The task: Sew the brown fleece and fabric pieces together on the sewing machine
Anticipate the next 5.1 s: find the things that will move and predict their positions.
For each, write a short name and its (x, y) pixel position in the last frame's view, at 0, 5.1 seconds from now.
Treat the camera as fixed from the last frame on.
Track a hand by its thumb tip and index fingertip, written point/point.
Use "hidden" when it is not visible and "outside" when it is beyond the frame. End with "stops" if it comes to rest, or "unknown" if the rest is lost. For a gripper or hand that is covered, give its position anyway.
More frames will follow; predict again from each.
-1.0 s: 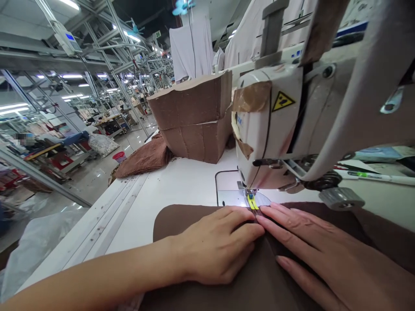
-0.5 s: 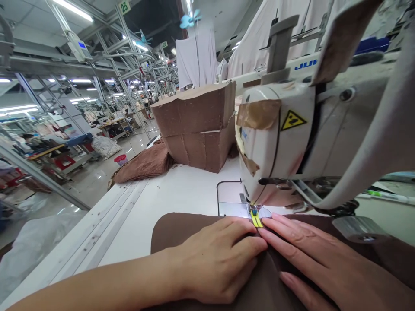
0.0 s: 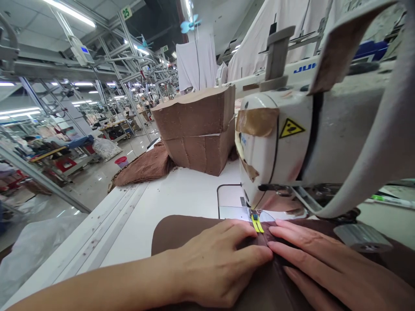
brown fleece and fabric panel: (272, 285) outside

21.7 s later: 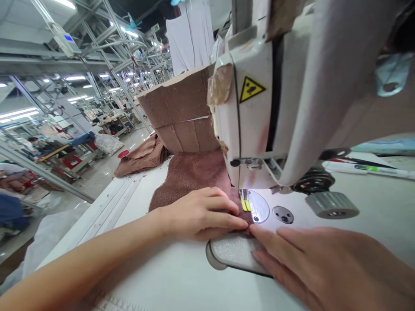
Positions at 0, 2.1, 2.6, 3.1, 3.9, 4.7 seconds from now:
brown fleece and fabric panel: (198, 180) outside outside outside (253, 292) (252, 266)
left hand: (236, 230)/(247, 227) (163, 264)/(167, 247) (190, 307)/(198, 293) (234, 214)/(225, 224) (247, 303)/(249, 259) (248, 256)/(249, 229)
right hand: (272, 245)/(262, 245) outside/(183, 259) unknown

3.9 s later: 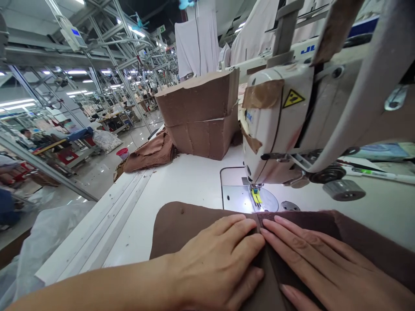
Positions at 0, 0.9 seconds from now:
brown fleece and fabric panel: (271, 268) (267, 250)
left hand: (270, 274)/(266, 242) (267, 238)/(264, 218)
right hand: (285, 277)/(266, 232) (269, 235)/(253, 203)

